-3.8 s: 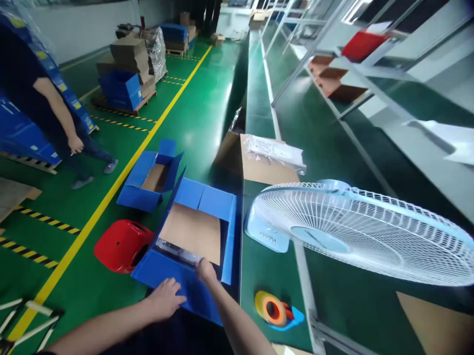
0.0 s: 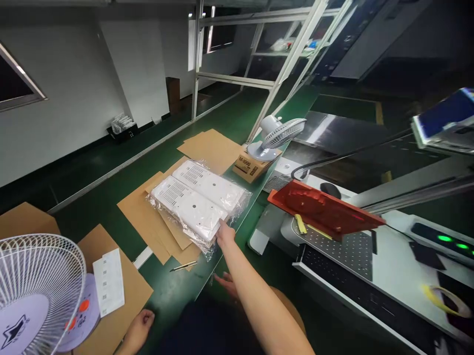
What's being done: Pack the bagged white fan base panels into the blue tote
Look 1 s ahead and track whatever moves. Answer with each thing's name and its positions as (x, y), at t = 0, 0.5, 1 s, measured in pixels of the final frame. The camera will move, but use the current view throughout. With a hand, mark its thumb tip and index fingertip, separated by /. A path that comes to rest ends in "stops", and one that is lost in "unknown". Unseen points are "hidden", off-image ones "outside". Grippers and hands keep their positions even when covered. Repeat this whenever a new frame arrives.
bagged white fan base panel: hidden (180, 209) (175, 222)

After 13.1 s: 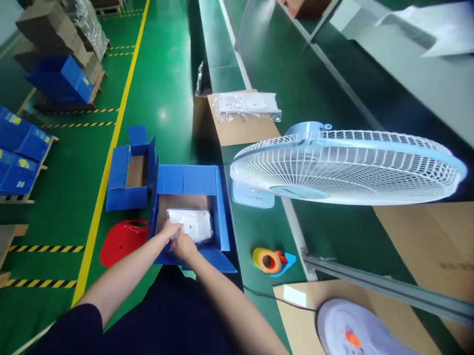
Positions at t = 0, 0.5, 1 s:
right hand: (173, 241)/(177, 233) (196, 262)/(198, 250) unknown

